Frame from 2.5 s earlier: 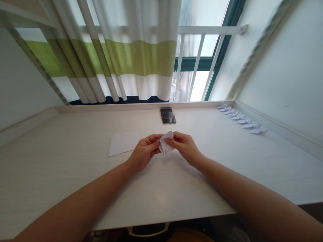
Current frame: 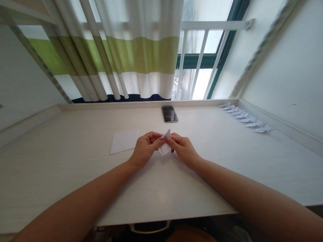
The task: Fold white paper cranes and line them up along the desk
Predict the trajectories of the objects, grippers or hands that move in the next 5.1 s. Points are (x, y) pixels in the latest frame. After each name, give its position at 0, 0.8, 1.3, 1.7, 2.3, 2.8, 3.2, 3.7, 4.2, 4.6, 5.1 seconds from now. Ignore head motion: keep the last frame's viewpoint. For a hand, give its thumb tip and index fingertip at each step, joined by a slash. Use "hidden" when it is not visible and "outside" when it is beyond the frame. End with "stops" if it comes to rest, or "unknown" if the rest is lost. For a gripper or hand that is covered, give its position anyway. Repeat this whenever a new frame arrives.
partly folded white origami paper: (165, 145) (168, 143) (171, 140) (167, 138) stops
left hand: (166, 139)/(163, 137) (169, 147)/(164, 135) (167, 144)/(164, 138) (164, 140)/(162, 133) (163, 138)/(160, 133) (162, 139)/(159, 136) (162, 139)/(157, 139) (164, 140)/(157, 142) (163, 139)/(157, 139) (162, 137)/(155, 131) (159, 137)/(157, 133)
right hand: (166, 137)/(164, 145) (166, 139)/(169, 142) (170, 134)/(171, 138) stops

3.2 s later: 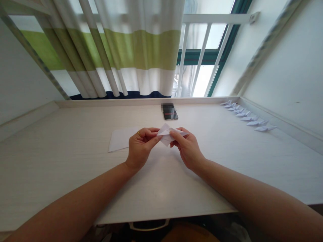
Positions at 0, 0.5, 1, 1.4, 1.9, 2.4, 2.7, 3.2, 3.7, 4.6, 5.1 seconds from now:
partly folded white origami paper: (168, 134) (169, 135) (169, 134) (169, 134) (169, 134) (170, 135) (169, 136) (165, 139) stops
left hand: (162, 137)/(156, 137) (164, 138)/(156, 139) (163, 137)/(157, 136) (162, 135)/(155, 128) (159, 134)/(156, 130) (164, 134)/(157, 129) (163, 135)/(155, 130) (165, 137)/(159, 127) (168, 141)/(164, 130) (166, 139)/(161, 129) (165, 139)/(161, 130)
right hand: (171, 130)/(172, 135) (170, 131)/(172, 135) (170, 132)/(171, 135) (170, 131)/(171, 135) (170, 131)/(171, 135) (169, 133)/(171, 136) (168, 133)/(171, 137) (165, 137)/(167, 138) (170, 140)/(168, 137) (172, 137)/(169, 135) (176, 132)/(170, 131)

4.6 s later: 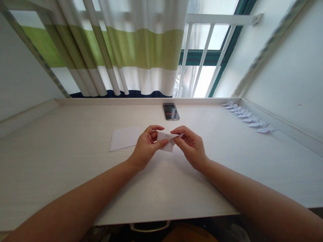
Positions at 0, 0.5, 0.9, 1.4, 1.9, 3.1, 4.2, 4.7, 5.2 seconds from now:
partly folded white origami paper: (167, 141) (167, 141) (167, 141) (164, 139) (164, 143) (164, 147) (163, 150) (164, 153) (165, 155)
left hand: (169, 139)/(164, 129) (168, 140)/(164, 130) (168, 139)/(164, 131) (165, 138)/(164, 132) (170, 141)/(169, 138) (170, 142)/(167, 140) (170, 144)/(168, 143) (172, 147)/(170, 145) (173, 150)/(170, 145)
right hand: (174, 137)/(171, 135) (179, 133)/(172, 131) (183, 130)/(175, 130) (173, 133)/(174, 135) (172, 137)/(171, 138) (175, 135)/(177, 142) (175, 139)/(176, 144) (175, 144)/(176, 148) (172, 148)/(175, 150)

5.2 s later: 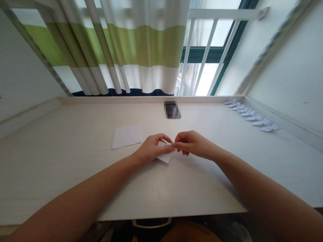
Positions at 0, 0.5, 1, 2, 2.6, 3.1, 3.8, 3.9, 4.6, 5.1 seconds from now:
partly folded white origami paper: (167, 153) (167, 151) (167, 150) (167, 150) (167, 148) (166, 145) (160, 149) (162, 149) (164, 146) (169, 142)
left hand: (175, 149)/(172, 143) (174, 140)/(171, 143) (170, 137)/(170, 132) (167, 152)/(168, 144) (167, 158)/(165, 144) (161, 155)/(160, 145) (158, 152)/(159, 143) (158, 152)/(159, 144) (172, 143)/(162, 138) (170, 148)/(167, 137)
right hand: (174, 146)/(177, 148) (174, 142)/(179, 149) (174, 142)/(179, 147) (164, 160)/(164, 142) (174, 156)/(172, 140) (174, 154)/(176, 139) (162, 158)/(160, 142) (165, 157)/(165, 141) (176, 156)/(173, 142) (178, 141)/(175, 134)

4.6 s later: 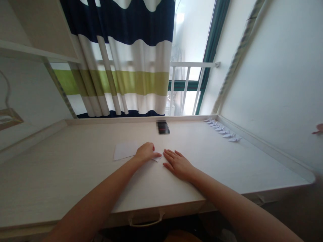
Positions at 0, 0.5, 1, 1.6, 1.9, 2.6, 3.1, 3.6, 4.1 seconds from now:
partly folded white origami paper: (156, 157) (159, 153) (162, 151) (162, 149) (166, 149) (162, 155) (162, 157) stops
left hand: (161, 154)/(154, 150) (160, 157)/(158, 149) (163, 153)/(162, 153) (159, 146)/(160, 145) (161, 150)/(163, 150) (155, 158)/(160, 160) (161, 155)/(164, 155) (160, 157)/(164, 156) (161, 155)/(162, 159)
right hand: (165, 163)/(163, 153) (165, 151)/(164, 146) (164, 151)/(168, 156) (164, 150)/(169, 153) (170, 148)/(166, 149) (168, 157)/(164, 157) (167, 158)/(165, 159) (165, 155)/(165, 157) (164, 154)/(165, 156)

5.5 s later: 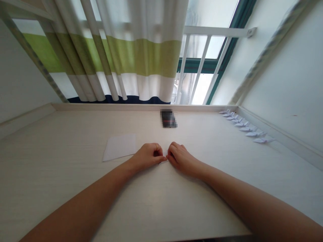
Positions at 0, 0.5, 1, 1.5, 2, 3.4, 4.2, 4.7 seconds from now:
left hand: (166, 158)/(162, 158) (165, 160)/(162, 159) (168, 158)/(162, 158) (168, 159)/(162, 158) (168, 159)/(162, 158) (165, 157)/(164, 157) (160, 160)/(165, 155) (164, 157)/(166, 155)

